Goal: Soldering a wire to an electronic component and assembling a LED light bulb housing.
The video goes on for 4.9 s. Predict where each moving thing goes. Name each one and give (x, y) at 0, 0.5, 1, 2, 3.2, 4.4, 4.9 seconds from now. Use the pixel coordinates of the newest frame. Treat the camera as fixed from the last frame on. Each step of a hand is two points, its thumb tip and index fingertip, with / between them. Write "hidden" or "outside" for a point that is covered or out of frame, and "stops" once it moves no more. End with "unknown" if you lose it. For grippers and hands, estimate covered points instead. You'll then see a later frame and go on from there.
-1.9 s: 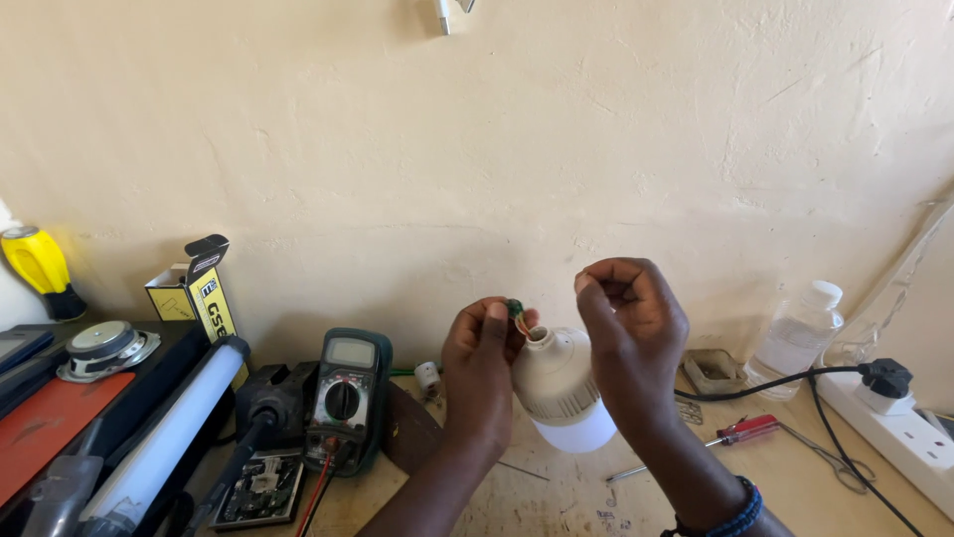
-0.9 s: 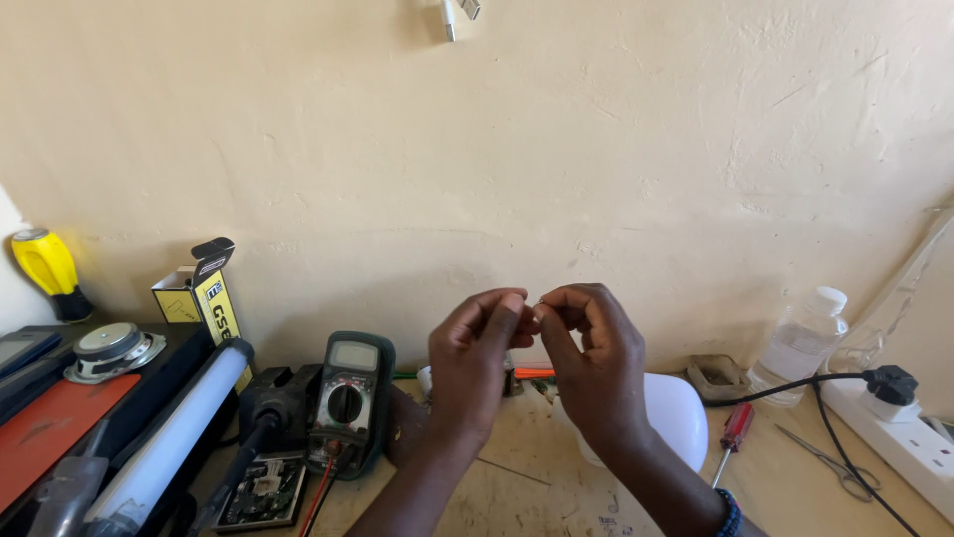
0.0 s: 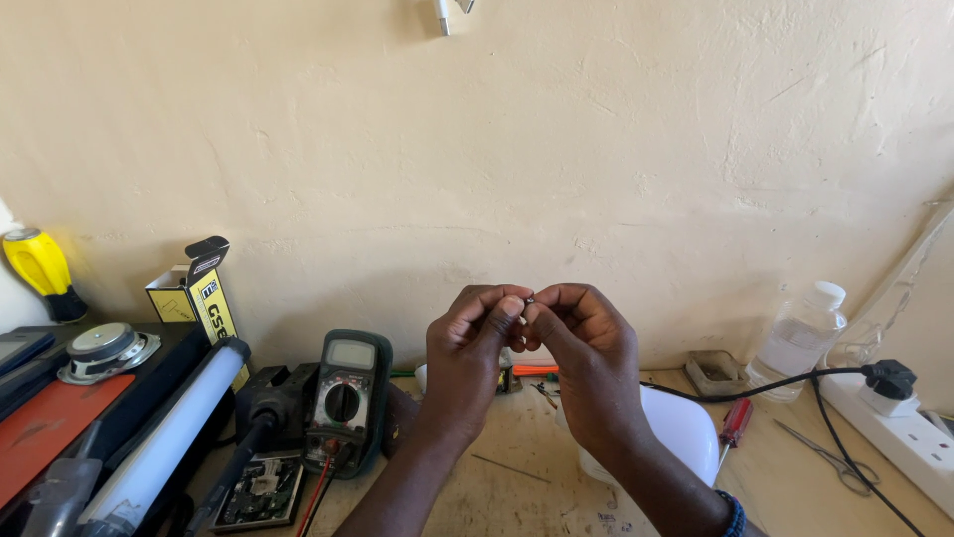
black metal tweezers: hidden hidden hidden hidden (517, 360) (509, 322) (517, 325)
left hand: (514, 300)/(530, 298) (499, 296)/(507, 297) (506, 303)/(504, 303) (508, 305)/(511, 290) (519, 312)/(512, 296) (518, 325)/(514, 306) (523, 330)/(516, 302)
right hand: (532, 310)/(531, 312) (534, 330)/(531, 333) (578, 391)/(576, 395) (524, 341)/(527, 331) (524, 324)/(521, 298) (532, 319)/(526, 312) (530, 321)/(527, 313)

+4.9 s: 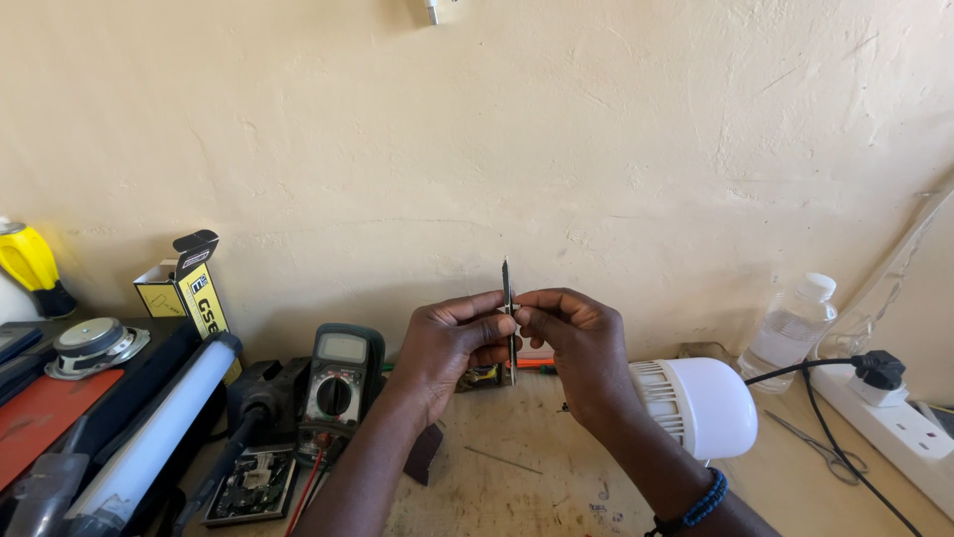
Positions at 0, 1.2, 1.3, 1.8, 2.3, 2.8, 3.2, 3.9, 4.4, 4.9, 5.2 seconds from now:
left hand: (514, 321)/(508, 294) (519, 322)/(509, 291) (518, 321)/(509, 290) (514, 323)/(507, 292) (512, 319)/(512, 289) (510, 320)/(510, 290) (507, 320)/(509, 293) (514, 318)/(509, 291) (504, 311)/(511, 291) (495, 309)/(507, 296) (494, 306)/(509, 297)

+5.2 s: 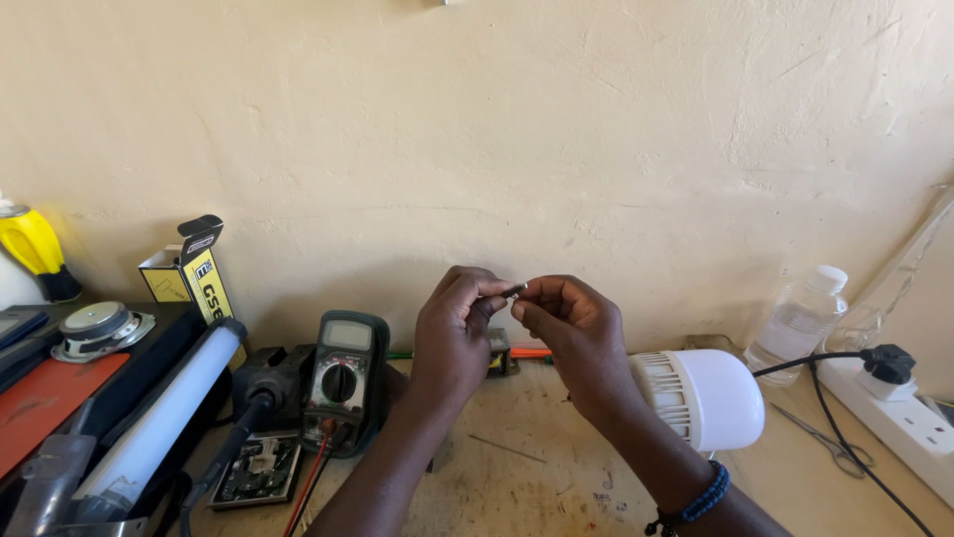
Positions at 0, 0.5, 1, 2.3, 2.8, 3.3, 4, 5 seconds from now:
black metal tweezers: (504, 297) (517, 304) (522, 310) (501, 297) (499, 301) (483, 293) (469, 293) (474, 300)
left hand: (499, 295)/(514, 286) (502, 293)/(513, 294) (498, 303)/(523, 296) (502, 288)/(485, 266) (507, 294)/(507, 275) (506, 299)/(512, 291) (511, 298)/(513, 298) (505, 306)/(511, 302)
right hand: (515, 313)/(520, 300) (531, 294)/(525, 288) (530, 299)/(526, 294) (530, 308)/(528, 295) (531, 307)/(532, 293) (534, 302)/(535, 287) (531, 303)/(529, 293) (525, 303)/(523, 294)

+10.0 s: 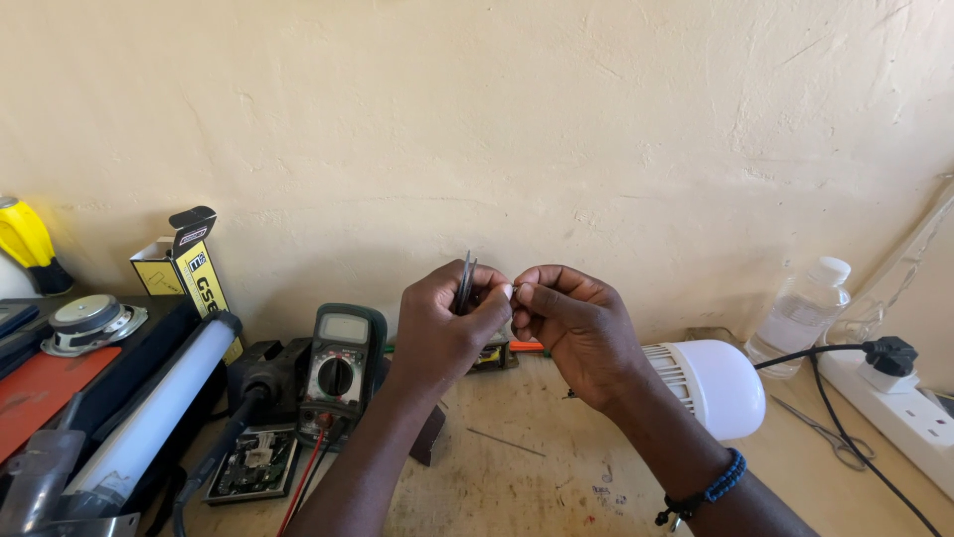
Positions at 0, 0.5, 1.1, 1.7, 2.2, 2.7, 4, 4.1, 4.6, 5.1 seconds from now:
black metal tweezers: (464, 292) (471, 302) (465, 300) (470, 301) (470, 299) (456, 287) (477, 293) (480, 296) (493, 297) (491, 306)
tiny electronic component with wire leads: (516, 286) (514, 286) (514, 286) (513, 286) (513, 286) (520, 281) (520, 291) (519, 292) (506, 302) (498, 306)
left hand: (501, 294)/(505, 293) (500, 292)/(503, 291) (499, 291)/(502, 289) (504, 294)/(505, 290) (499, 296)/(502, 292) (483, 285)/(499, 267) (480, 252)/(490, 240) (496, 264)/(484, 240) (497, 263)/(487, 248) (506, 273)/(492, 269)
right hand: (527, 290)/(520, 285) (524, 291)/(520, 287) (526, 289)/(520, 282) (522, 291)/(519, 286) (523, 289)/(517, 283) (528, 284)/(524, 277) (530, 298)/(530, 283) (529, 296)/(531, 282) (517, 306)/(515, 293) (504, 315)/(507, 301)

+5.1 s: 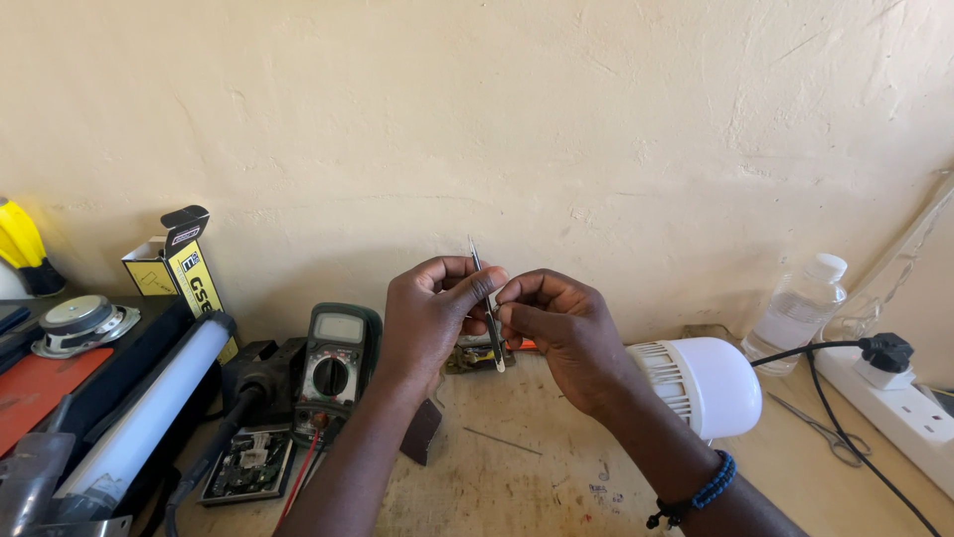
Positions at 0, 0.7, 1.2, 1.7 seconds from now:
black metal tweezers: (487, 304) (490, 305) (485, 306) (444, 276)
tiny electronic component with wire leads: (495, 304) (497, 306) (492, 308) (453, 282)
left hand: (502, 271)/(488, 268) (505, 273)/(490, 274) (498, 272)/(485, 280) (452, 240)/(440, 268)
right hand: (501, 313)/(504, 300) (500, 318)/(508, 303) (498, 318)/(505, 301) (464, 374)/(454, 378)

